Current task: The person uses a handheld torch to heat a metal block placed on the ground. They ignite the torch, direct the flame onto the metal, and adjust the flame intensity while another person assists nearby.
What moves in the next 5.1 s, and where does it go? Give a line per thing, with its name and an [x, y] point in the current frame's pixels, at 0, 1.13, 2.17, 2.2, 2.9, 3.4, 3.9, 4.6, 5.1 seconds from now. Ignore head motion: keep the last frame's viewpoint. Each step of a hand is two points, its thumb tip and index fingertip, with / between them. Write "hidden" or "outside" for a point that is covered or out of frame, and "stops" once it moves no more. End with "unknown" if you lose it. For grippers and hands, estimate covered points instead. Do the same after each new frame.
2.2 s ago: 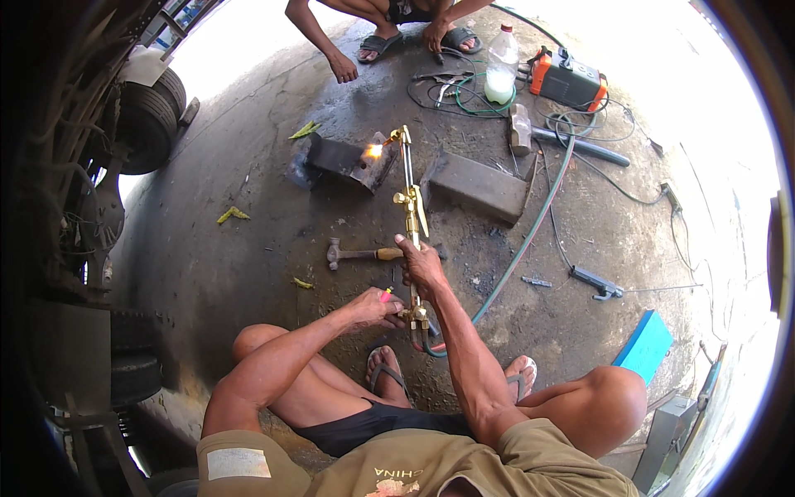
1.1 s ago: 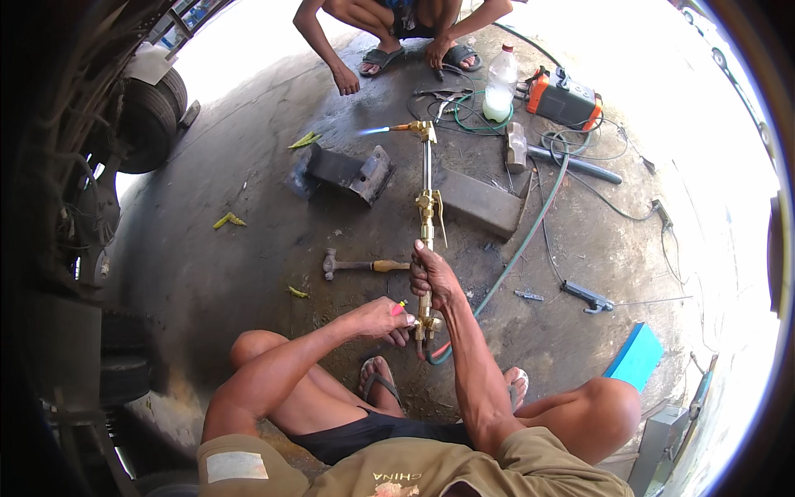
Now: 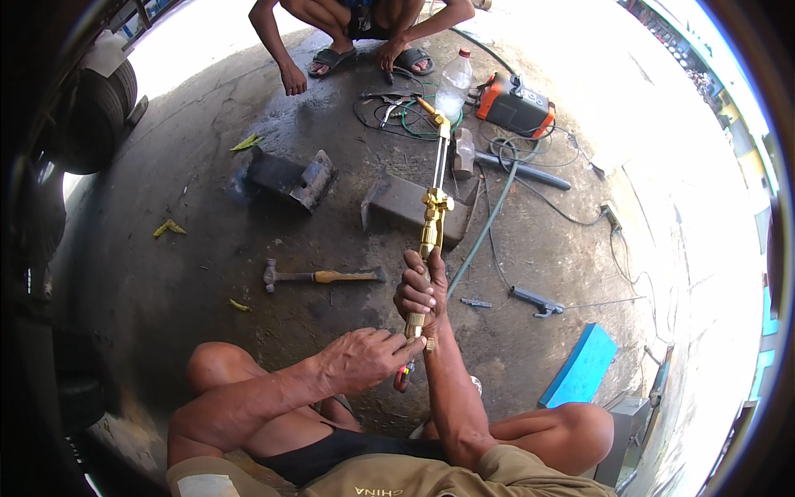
brass cutting torch: [432, 226] [409, 207] [442, 268] [441, 269] [447, 266] [448, 266] [437, 254] [409, 240] [413, 243]
small pink lighter: [404, 370] [401, 213] [447, 277] [446, 278] [451, 278] [451, 278] [431, 252] [390, 223] [399, 232]
left hand: [398, 364]/[421, 338] [425, 213]/[427, 227] [452, 271]/[431, 266] [454, 273]/[433, 267] [460, 273]/[441, 262] [459, 274]/[441, 262] [449, 251]/[448, 255] [410, 219]/[416, 222] [419, 227]/[425, 230]
right hand: [437, 249]/[424, 269] [427, 243]/[405, 289] [432, 323]/[441, 329] [433, 325]/[440, 331] [437, 325]/[443, 331] [436, 326]/[442, 333] [440, 315]/[432, 321] [465, 336]/[458, 320] [466, 344]/[465, 325]

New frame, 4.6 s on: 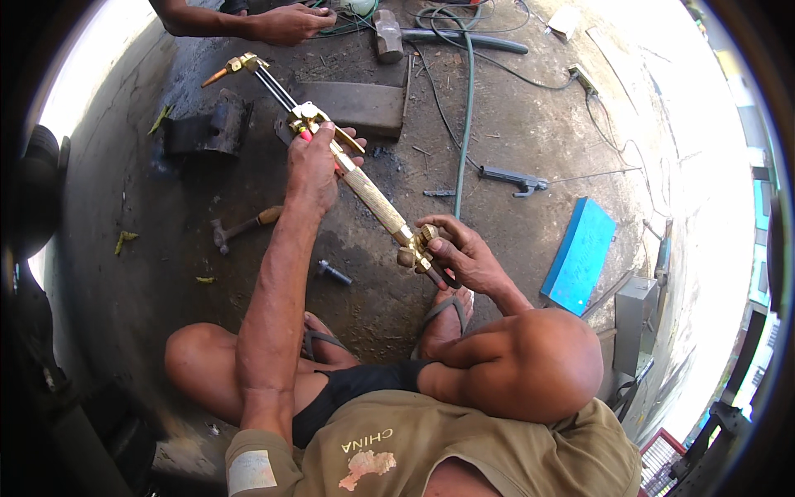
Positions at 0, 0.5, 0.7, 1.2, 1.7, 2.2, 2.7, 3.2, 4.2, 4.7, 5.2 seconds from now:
brass cutting torch: [330, 147] [337, 149] [336, 146] [350, 141] [405, 152] [442, 160] [440, 155] [388, 145] [351, 164] [384, 172] [378, 175]
small pink lighter: [306, 135] [318, 141] [321, 144] [345, 144] [406, 167] [446, 175] [442, 162] [383, 152] [345, 172] [379, 181] [374, 187]
left hand: [327, 123]/[337, 124] [338, 128]/[350, 129] [339, 130]/[350, 131] [360, 135]/[360, 136] [419, 157]/[408, 153] [448, 176]/[435, 158] [454, 156]/[433, 155] [406, 135]/[385, 144] [369, 154]/[365, 164] [398, 164]/[391, 171] [397, 167]/[390, 182]
right hand: [428, 240]/[418, 221] [431, 250]/[429, 225] [418, 292]/[406, 236] [414, 279]/[395, 263] [435, 165]/[428, 131] [459, 162]/[471, 160] [469, 170]/[469, 192] [390, 210]/[402, 216] [373, 66]/[395, 68] outside outside

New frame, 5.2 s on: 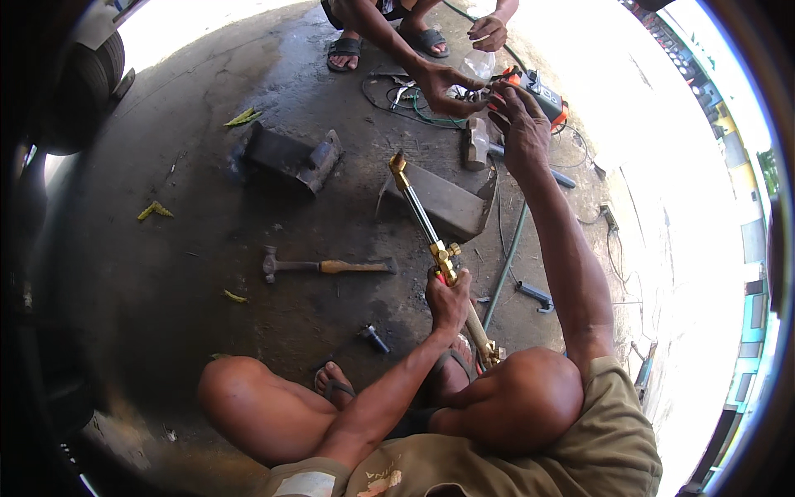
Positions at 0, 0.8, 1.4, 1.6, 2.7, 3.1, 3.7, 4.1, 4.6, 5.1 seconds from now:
brass cutting torch: [447, 268] [458, 275] [455, 274] [459, 275] [464, 276] [464, 274] [466, 274] [468, 273] [468, 271] [460, 270]
small pink lighter: [441, 277] [452, 286] [450, 286] [454, 290] [459, 288] [459, 288] [463, 288] [464, 286] [464, 286] [455, 284]
thin tip-cleaning wire: [489, 89] [469, 165] [450, 160] [454, 160] [457, 159] [457, 159] [458, 158] [467, 155] stops
left hand: [467, 267]/[454, 277] [477, 278]/[461, 280] [478, 278]/[462, 278] [478, 280]/[461, 279] [481, 280]/[466, 282] [482, 281]/[468, 282] [484, 282]/[467, 281] [484, 279]/[467, 278] [480, 279]/[466, 276] [476, 279]/[462, 278]
right hand: [509, 88]/[501, 82] [482, 175]/[480, 166] [471, 176]/[469, 162] [470, 174]/[467, 160] [470, 174]/[467, 160] [470, 172]/[468, 159] [472, 168]/[466, 158] [491, 171]/[475, 157] [480, 170]/[472, 161] [489, 167]/[478, 152]

